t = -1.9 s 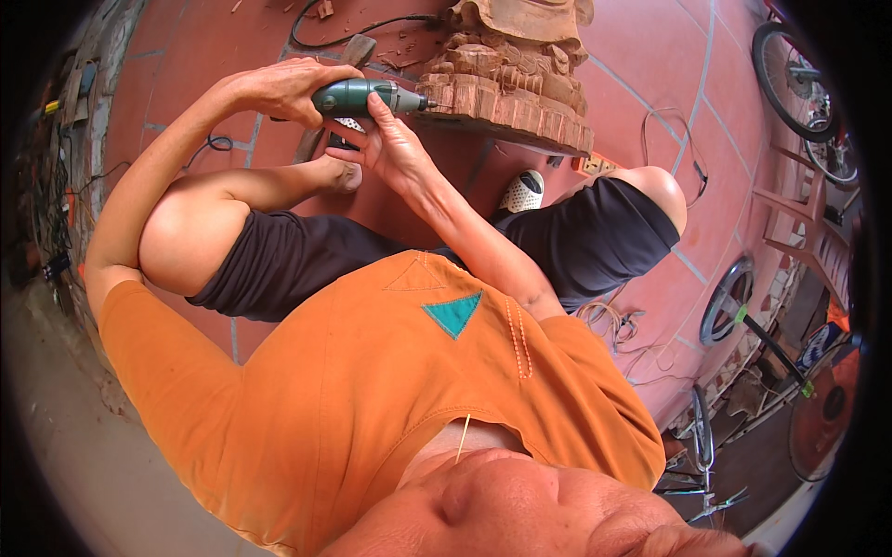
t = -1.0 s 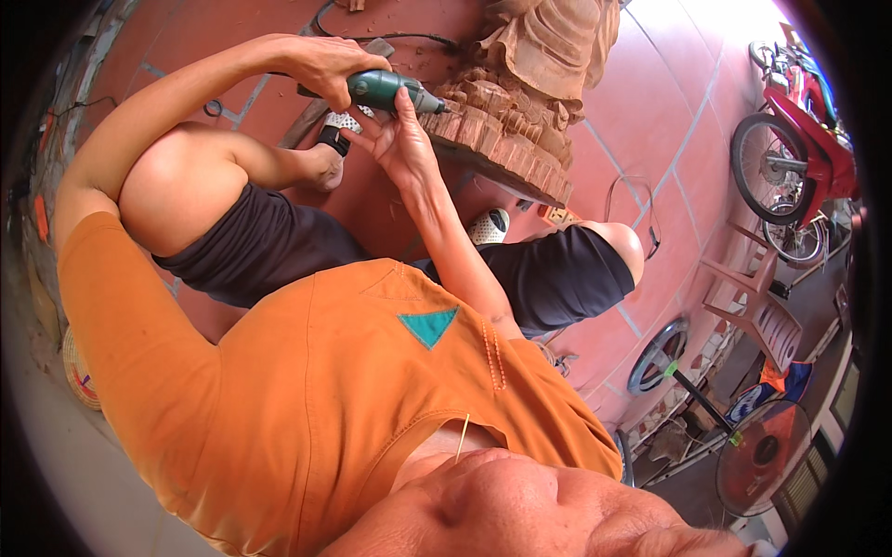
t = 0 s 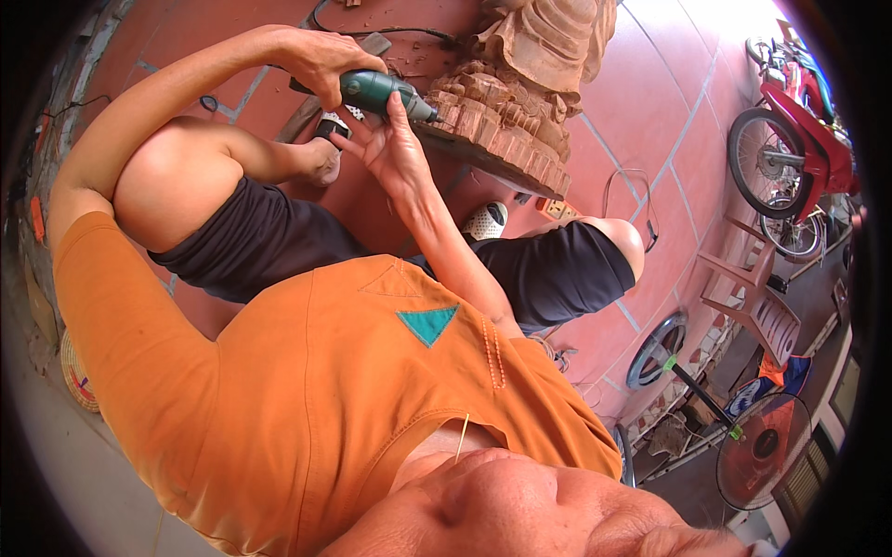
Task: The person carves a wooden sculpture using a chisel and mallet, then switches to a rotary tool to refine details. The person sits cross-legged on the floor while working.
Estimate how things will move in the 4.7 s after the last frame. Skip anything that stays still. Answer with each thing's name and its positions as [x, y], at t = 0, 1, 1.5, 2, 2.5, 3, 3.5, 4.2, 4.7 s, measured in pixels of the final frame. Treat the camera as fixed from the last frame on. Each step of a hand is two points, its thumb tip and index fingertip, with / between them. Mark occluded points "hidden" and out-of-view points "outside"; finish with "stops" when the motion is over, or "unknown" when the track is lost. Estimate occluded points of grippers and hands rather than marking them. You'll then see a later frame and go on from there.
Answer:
right hand: [398, 92]/[366, 82] [401, 82]/[370, 74] [400, 88]/[368, 79] [396, 96]/[361, 87] [398, 84]/[368, 77] [397, 87]/[365, 81] [420, 156]/[389, 160] [432, 479]/[410, 465] [415, 482]/[399, 475]

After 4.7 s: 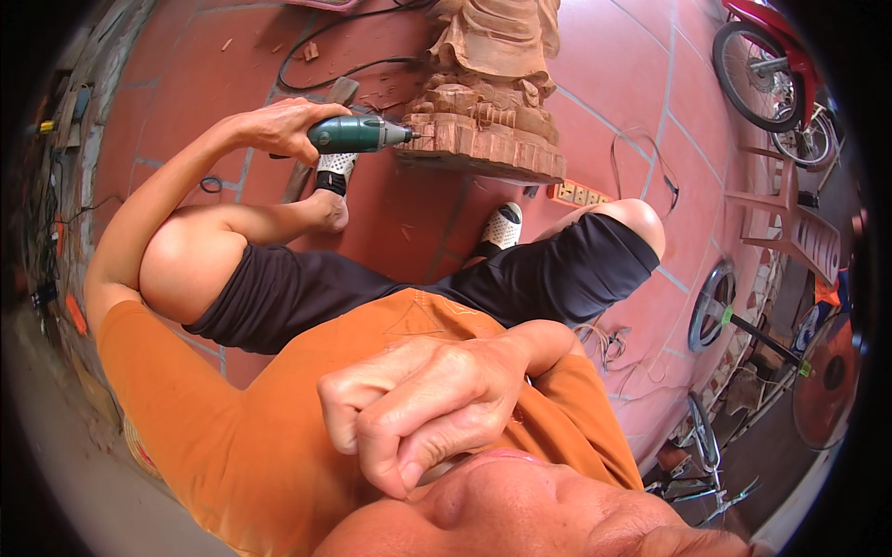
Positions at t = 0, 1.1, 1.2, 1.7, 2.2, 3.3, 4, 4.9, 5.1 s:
wooden toothpick: hidden hidden hidden hidden hidden [390, 443] [390, 436] [451, 447] [461, 433]
right hand: [408, 489]/[402, 484] [416, 494]/[399, 482] [417, 495]/[400, 482] [415, 516]/[402, 501] [407, 505]/[396, 497] [372, 427]/[360, 416] [378, 413]/[365, 407] [432, 427]/[421, 422] [446, 406]/[432, 407]

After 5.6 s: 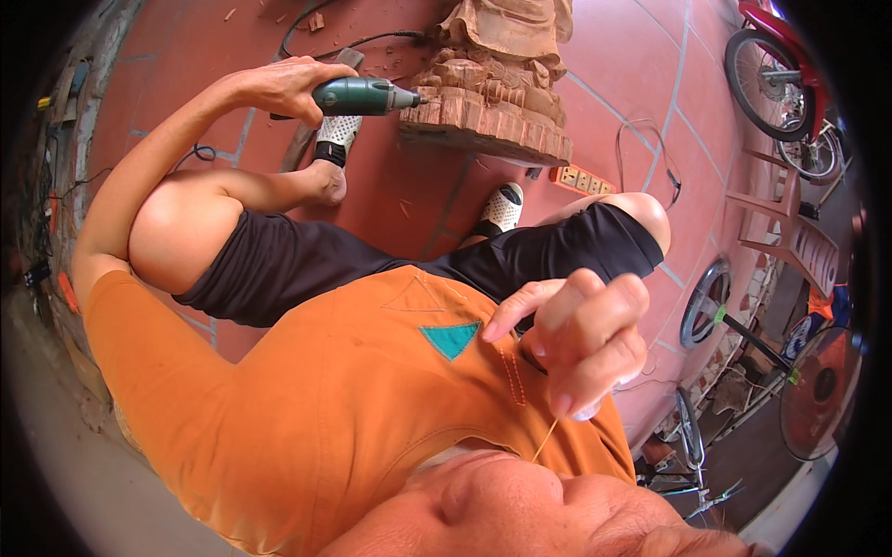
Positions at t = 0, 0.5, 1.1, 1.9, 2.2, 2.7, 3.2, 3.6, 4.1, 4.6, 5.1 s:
green rotary tool: [360, 96] [362, 93] [379, 105] [374, 94] [377, 99] [368, 112] [371, 117] [371, 116] [369, 112] [370, 106] [367, 113]
wooden toothpick: [545, 440] [557, 459] [562, 468] [500, 424] stops
left hand: [309, 122]/[355, 86] [308, 121]/[358, 82] [320, 126]/[371, 90] [319, 118]/[368, 78] [320, 127]/[371, 80] [330, 153]/[378, 86] [320, 149]/[382, 86] [329, 149]/[383, 86] [323, 143]/[381, 82] [326, 135]/[381, 75] [325, 144]/[381, 83]
right hand: [564, 384]/[542, 403] [571, 444]/[546, 439] [554, 460]/[562, 445] [447, 194]/[410, 196] [387, 121]/[361, 106] [385, 114]/[346, 105] [380, 120]/[350, 106] [377, 121]/[349, 108] [371, 116]/[347, 102] [373, 107]/[350, 95] [369, 115]/[347, 104]

